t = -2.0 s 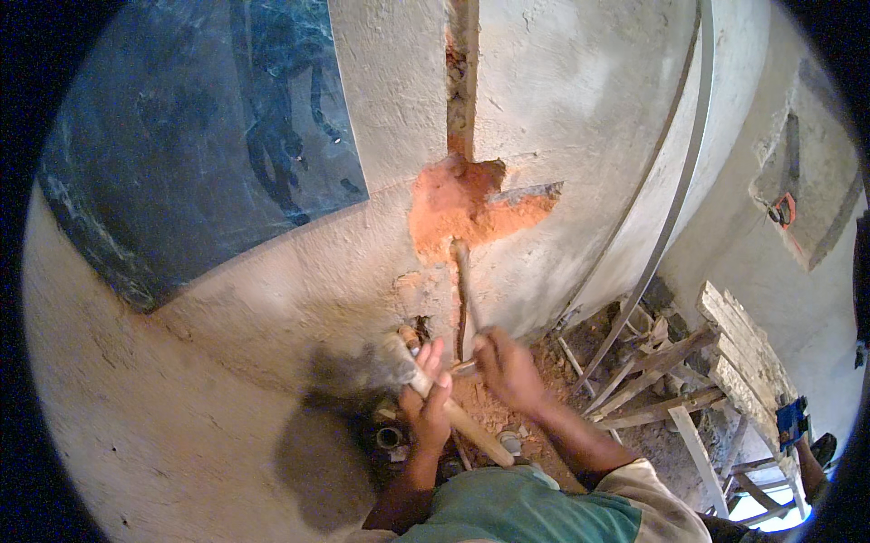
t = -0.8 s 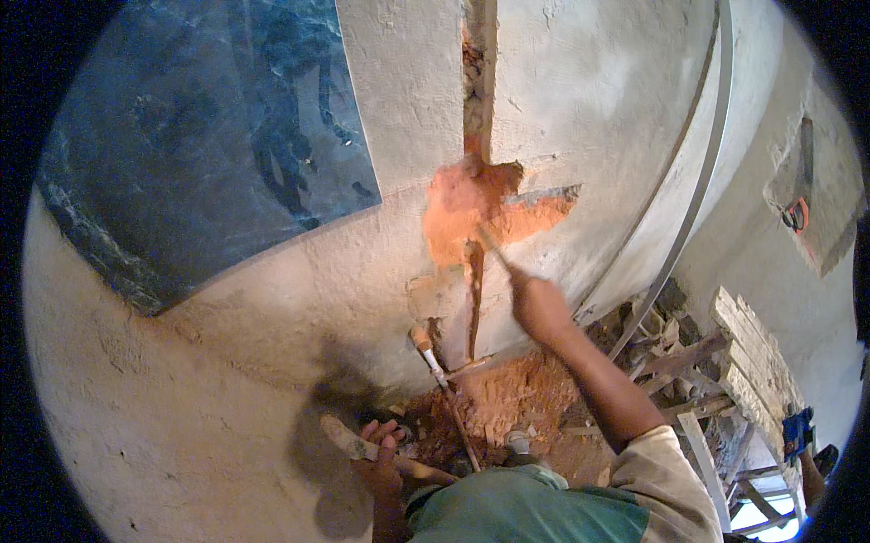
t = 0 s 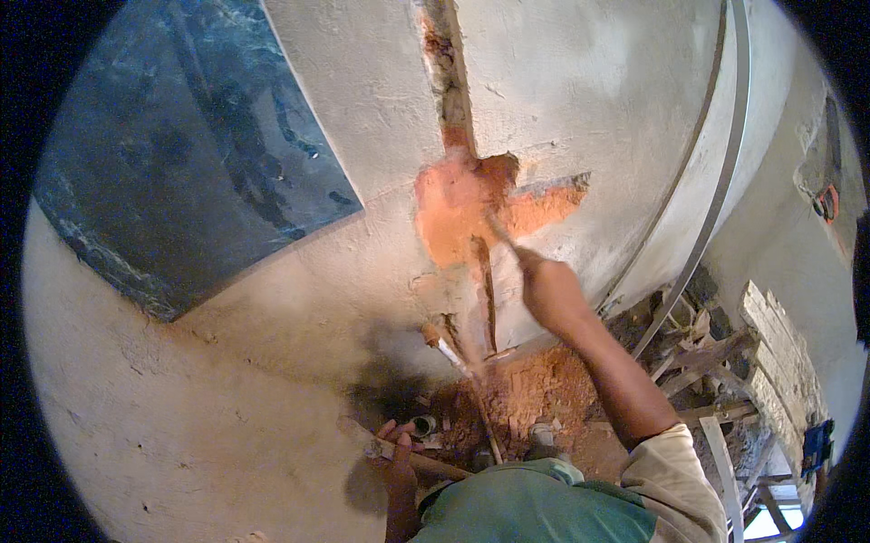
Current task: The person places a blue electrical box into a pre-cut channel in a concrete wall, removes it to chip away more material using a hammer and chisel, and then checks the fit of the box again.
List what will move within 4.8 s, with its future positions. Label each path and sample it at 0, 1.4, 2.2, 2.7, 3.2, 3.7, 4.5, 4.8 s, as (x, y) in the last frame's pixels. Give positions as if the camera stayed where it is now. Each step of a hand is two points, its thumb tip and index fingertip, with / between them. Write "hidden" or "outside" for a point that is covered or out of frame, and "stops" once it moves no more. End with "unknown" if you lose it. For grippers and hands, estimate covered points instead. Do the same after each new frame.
wooden-handled hammer: (401, 455) (397, 436) (390, 426) (479, 368) (567, 336) (642, 328) (676, 323) (591, 313)
steel chisel: (511, 246) (504, 263) (470, 291) (506, 370) (476, 339) (492, 295) (484, 254) (481, 256)
left hand: (403, 433)/(390, 421) (409, 422)/(404, 412) (393, 407)/(390, 394) (491, 357)/(503, 340) (487, 345)/(479, 322) (469, 266)/(479, 269) (452, 236)/(457, 239) (453, 235)/(462, 241)
right hand: (520, 267)/(513, 254) (519, 273)/(514, 265) (491, 320)/(490, 303) (517, 417)/(526, 384) (553, 410)/(567, 385) (627, 372)/(629, 342) (635, 360)/(627, 340) (586, 348)/(585, 336)

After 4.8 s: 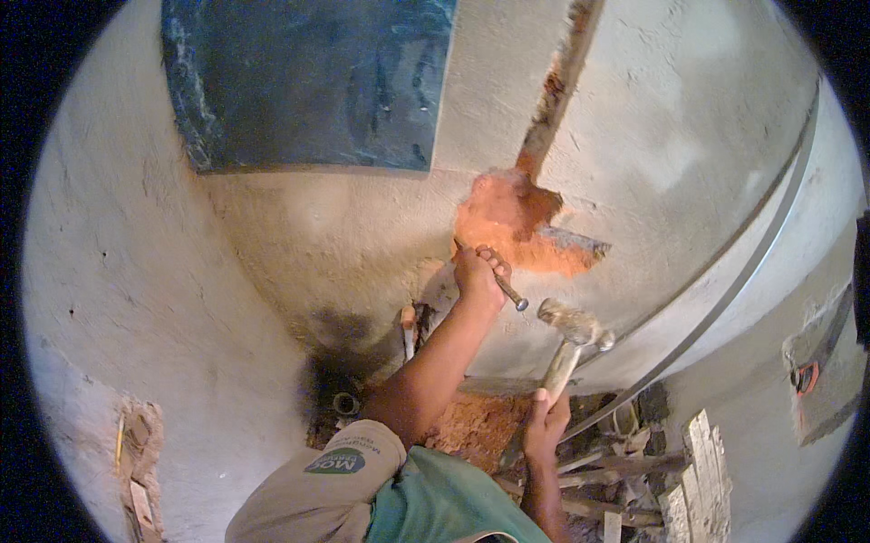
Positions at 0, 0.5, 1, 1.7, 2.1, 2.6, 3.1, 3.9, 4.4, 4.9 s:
wooden-handled hammer: (561, 364) (650, 400) (610, 399) (679, 369) (584, 342) (599, 351) (631, 317) (677, 328) (662, 343) (597, 434)
steel chisel: (492, 274) (497, 278) (490, 273) (507, 260) (512, 251) (522, 273) (520, 230) (516, 241) (517, 244) (508, 329)
left hand: (478, 246)/(484, 253) (489, 254)/(486, 256) (482, 245)/(481, 250) (483, 233)/(490, 238) (485, 225)/(495, 234) (497, 240)/(506, 249) (493, 210)/(496, 216) (491, 219)/(497, 225) (485, 216)/(494, 224) (504, 295)/(514, 305)
right hand: (544, 391)/(545, 383) (621, 411)/(603, 395) (572, 395)/(560, 383) (667, 386)/(649, 365) (578, 368)/(573, 358) (581, 375)/(578, 375) (632, 334)/(618, 333) (663, 346)/(647, 345) (644, 359)/(627, 350) (568, 446)/(568, 436)

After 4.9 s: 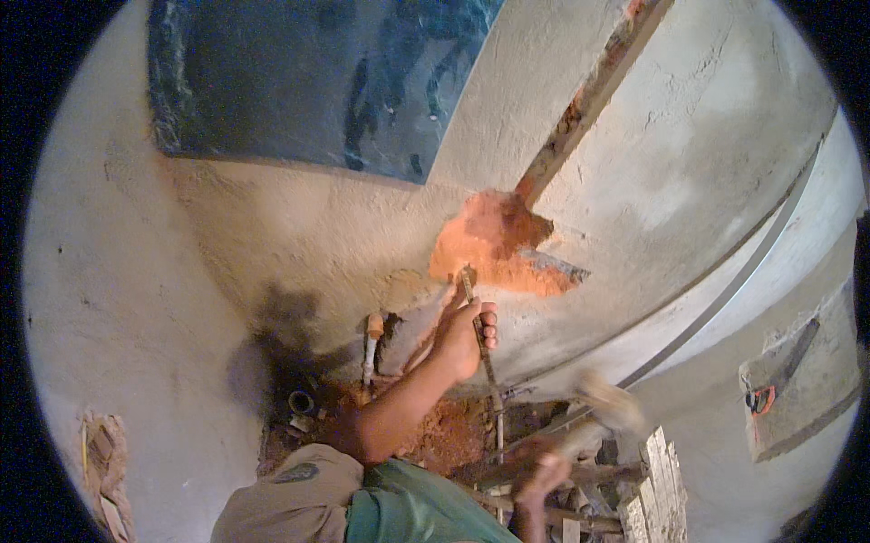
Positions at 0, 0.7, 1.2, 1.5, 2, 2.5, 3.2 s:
wooden-handled hammer: (571, 443) (606, 476) (659, 506) (534, 405) (538, 420) (539, 437) (562, 427)
steel chisel: (480, 337) (483, 365) (518, 305) (517, 296) (499, 292) (500, 290) (513, 307)
left hand: (476, 302)/(487, 313) (490, 344)/(491, 362) (518, 277)/(515, 285) (517, 272)/(511, 278) (505, 269)/(500, 280) (503, 260)/(500, 272) (511, 278)/(516, 291)
right hand: (545, 456)/(541, 443) (583, 490)/(579, 474) (620, 507)/(617, 476) (515, 424)/(526, 420) (508, 432)/(519, 425) (512, 437)/(528, 431) (546, 437)/(539, 432)

